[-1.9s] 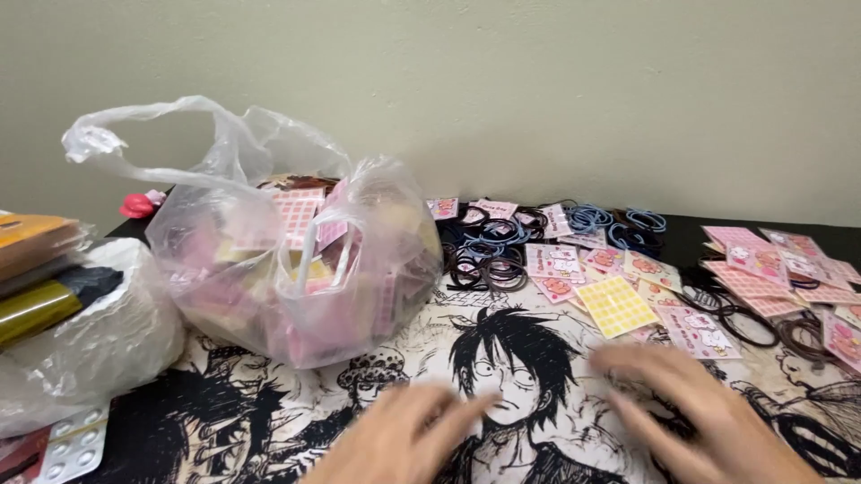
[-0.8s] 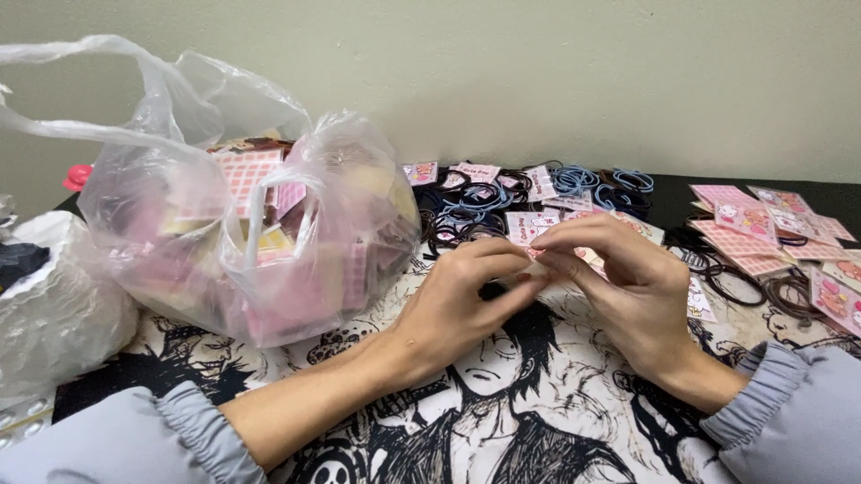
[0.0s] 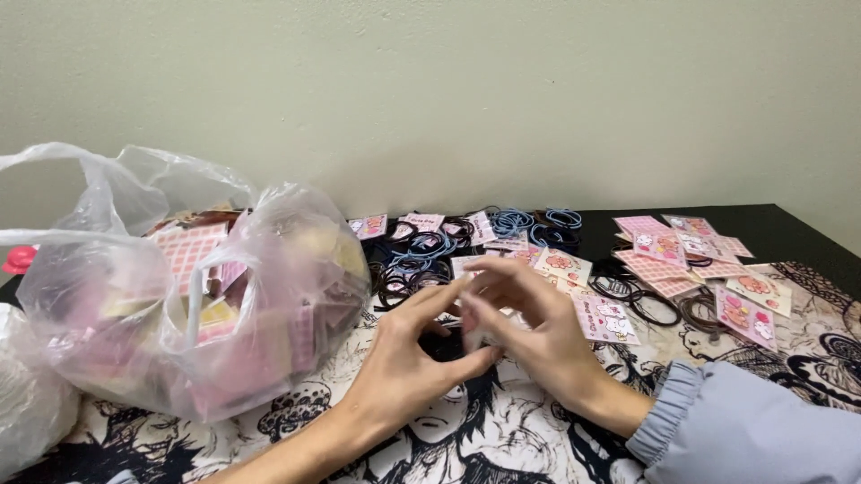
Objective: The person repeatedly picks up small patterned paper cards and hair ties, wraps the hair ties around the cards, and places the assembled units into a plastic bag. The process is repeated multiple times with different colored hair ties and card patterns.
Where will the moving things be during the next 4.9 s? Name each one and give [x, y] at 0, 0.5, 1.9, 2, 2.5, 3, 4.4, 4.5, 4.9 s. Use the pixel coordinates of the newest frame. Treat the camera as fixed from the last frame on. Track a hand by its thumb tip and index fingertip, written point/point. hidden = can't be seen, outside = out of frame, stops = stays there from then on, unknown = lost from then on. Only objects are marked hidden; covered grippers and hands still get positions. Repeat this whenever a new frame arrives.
yellow checkered card packet: [472, 320] [404, 293] [414, 297] [413, 297] [419, 305] [406, 333] [415, 344] [415, 345] [404, 338]
dark brown hair tie: hidden hidden [481, 311] [486, 298] [511, 288] [457, 347] [468, 314] stops
left hand: [492, 353]/[478, 266] [406, 285]/[424, 311] [421, 304]/[429, 271] [422, 302]/[428, 270] [430, 303]/[436, 278] [428, 328]/[430, 305] [435, 328]/[438, 306] [435, 327]/[436, 308] [424, 314]/[429, 297]
right hand: [472, 308]/[462, 265] [459, 319]/[437, 289] [464, 317]/[460, 311] [478, 297]/[473, 293] [522, 254]/[498, 273] [450, 334]/[441, 306] [452, 328]/[447, 299] [449, 326]/[442, 303] [452, 318]/[448, 304]

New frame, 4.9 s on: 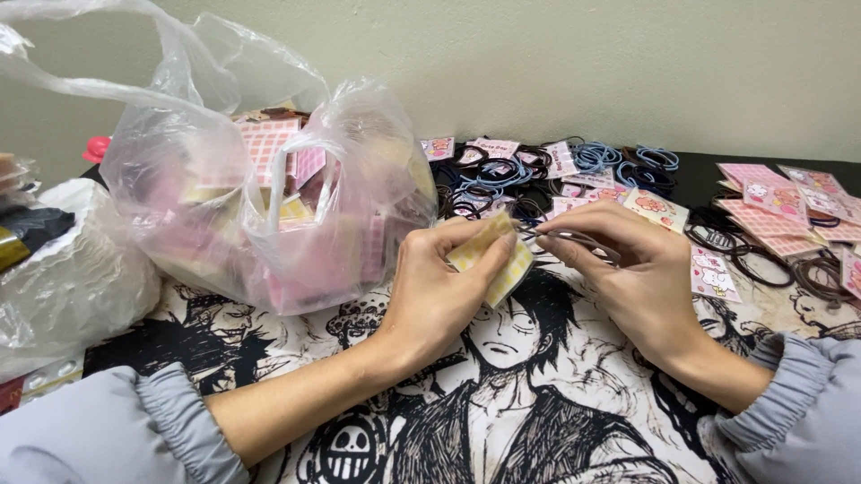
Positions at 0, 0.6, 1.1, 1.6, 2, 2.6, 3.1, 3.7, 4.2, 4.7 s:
yellow checkered card packet: [492, 258] [475, 253] [474, 251] [474, 249] [475, 251] [479, 252] [481, 260] [490, 266] stops
dark brown hair tie: [565, 239] [536, 324] [542, 305] [533, 324] [529, 336] [514, 336] [533, 305] [556, 269] [564, 257] [573, 250]
left hand: [513, 236]/[517, 220] [506, 241]/[512, 223] [503, 243]/[511, 222] [504, 244]/[511, 227] [511, 243]/[517, 233] [512, 240]/[517, 235] [512, 243]/[520, 235] [517, 253]/[520, 233] [512, 238]/[516, 228] [523, 254]/[527, 233]
right hand: [544, 245]/[541, 229] [522, 311]/[501, 297] [527, 289]/[508, 277] [520, 310]/[499, 289] [525, 318]/[495, 298] [518, 320]/[495, 300] [526, 308]/[504, 284] [534, 273]/[528, 244] [540, 260]/[533, 232] [540, 250]/[533, 232]

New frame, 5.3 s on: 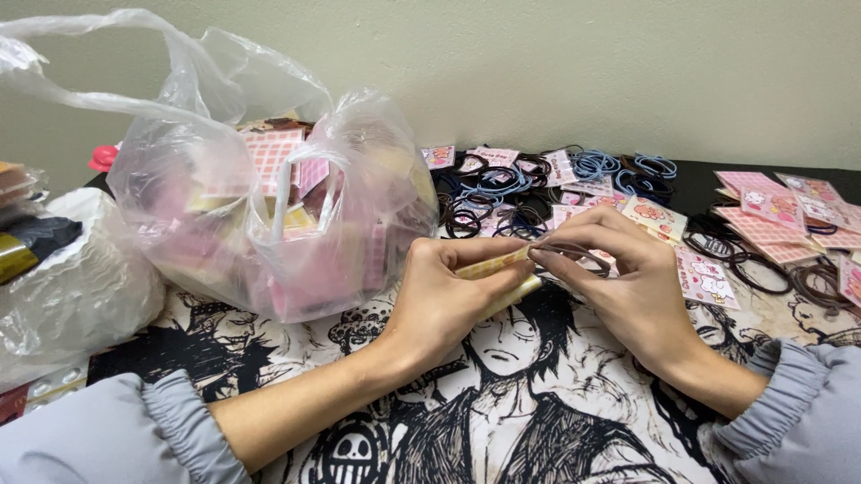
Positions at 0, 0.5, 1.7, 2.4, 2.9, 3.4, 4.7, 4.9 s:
yellow checkered card packet: [500, 277] [504, 278] [508, 272] [520, 255] [522, 250] [524, 250] [518, 274] [509, 269]
left hand: [535, 276]/[532, 246] [540, 281]/[538, 248] [541, 277]/[537, 239] [524, 256]/[525, 238] [525, 257]/[525, 236] [527, 258]/[527, 234] [526, 259]/[525, 248] [518, 247]/[512, 238]
right hand: [540, 259]/[537, 243] [543, 260]/[542, 249] [537, 260]/[525, 258] [544, 255]/[526, 234] [543, 256]/[520, 240] [544, 257]/[531, 281] [548, 256]/[541, 210] [542, 255]/[532, 242]

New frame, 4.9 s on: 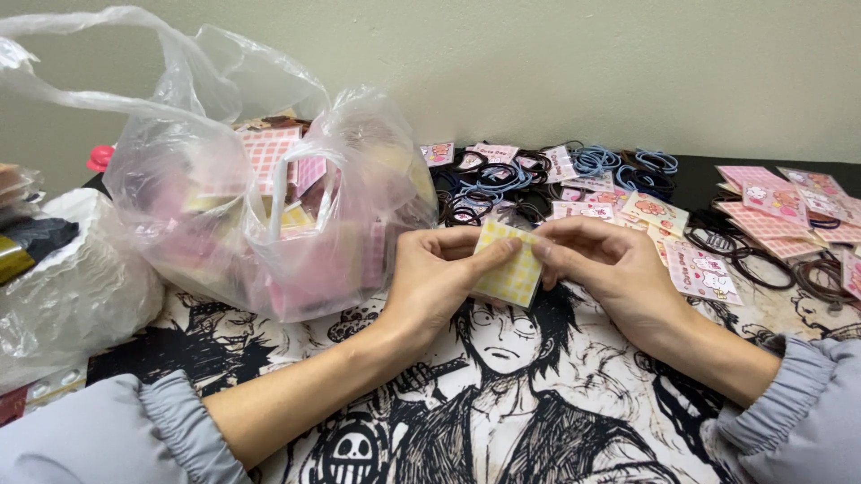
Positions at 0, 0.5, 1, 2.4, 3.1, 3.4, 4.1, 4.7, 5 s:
yellow checkered card packet: [509, 265] [516, 265] [519, 261] [533, 271] [516, 254] [516, 252] [516, 248] [511, 262] [510, 262]
left hand: [517, 243]/[511, 234] [516, 244]/[517, 240] [520, 238]/[512, 235] [539, 278]/[529, 255] [513, 232]/[509, 232] [508, 221]/[507, 225] [494, 216]/[496, 207] [520, 240]/[510, 232] [521, 241]/[512, 232]
right hand: [541, 251]/[531, 238] [548, 244]/[539, 233] [554, 225]/[537, 226] [538, 252]/[530, 236] [537, 238]/[535, 237] [538, 237]/[536, 241] [552, 228]/[539, 235] [547, 235]/[532, 238] [545, 236]/[532, 239]

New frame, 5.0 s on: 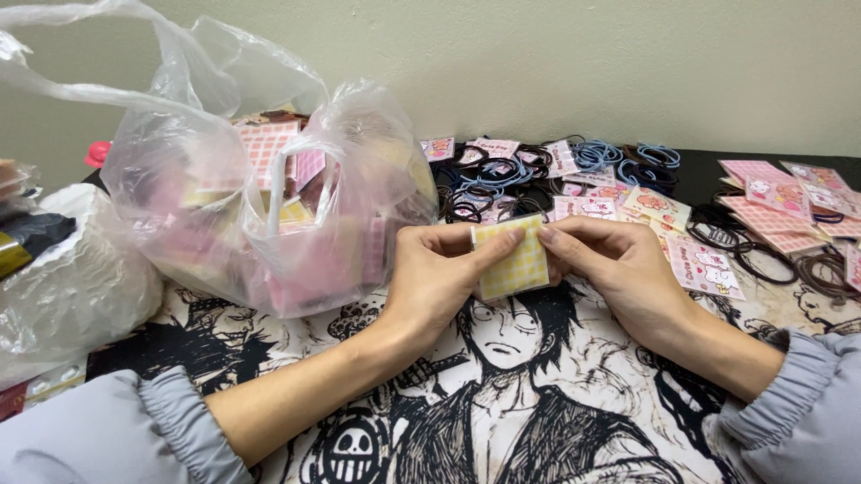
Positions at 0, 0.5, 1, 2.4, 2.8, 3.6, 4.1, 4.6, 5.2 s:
yellow checkered card packet: [511, 257] [509, 253] [510, 255] [512, 254] [526, 250] [534, 244] [528, 243] [529, 246] [530, 220]
left hand: [522, 235]/[513, 226] [511, 219]/[510, 217] [502, 215]/[507, 213] [502, 212]/[508, 220] [513, 224]/[509, 227] [500, 220]/[504, 212] [493, 218]/[492, 209] [483, 219]/[486, 201] [465, 264]/[508, 221]
right hand: [546, 231]/[533, 234] [548, 233]/[534, 236] [547, 234]/[533, 235] [548, 231]/[535, 235] [548, 222]/[537, 224] [554, 214]/[547, 216] [552, 203]/[542, 215] [556, 206]/[542, 219] [576, 201]/[557, 201]

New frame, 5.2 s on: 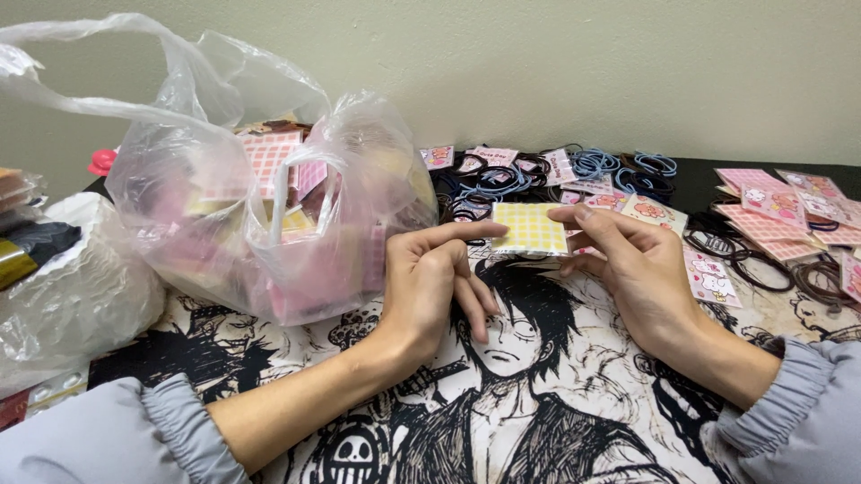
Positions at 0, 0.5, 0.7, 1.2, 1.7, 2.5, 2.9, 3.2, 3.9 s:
yellow checkered card packet: [529, 229] [525, 229] [523, 226] [527, 188] [273, 103] [272, 144] [272, 144] [272, 144] hidden
left hand: [465, 271]/[507, 229] [469, 269]/[510, 250] [473, 252]/[503, 232] [458, 304]/[477, 298] [495, 301]/[495, 303] [497, 262]/[495, 264] [633, 336]/[608, 294] [624, 330]/[608, 308] [383, 67]/[244, 174]
right hand: [573, 210]/[555, 210] [571, 212]/[554, 209] [572, 213]/[555, 210] [591, 192]/[569, 181] [307, 74]/[294, 64] [535, 237]/[521, 209] [736, 183]/[520, 288] unknown

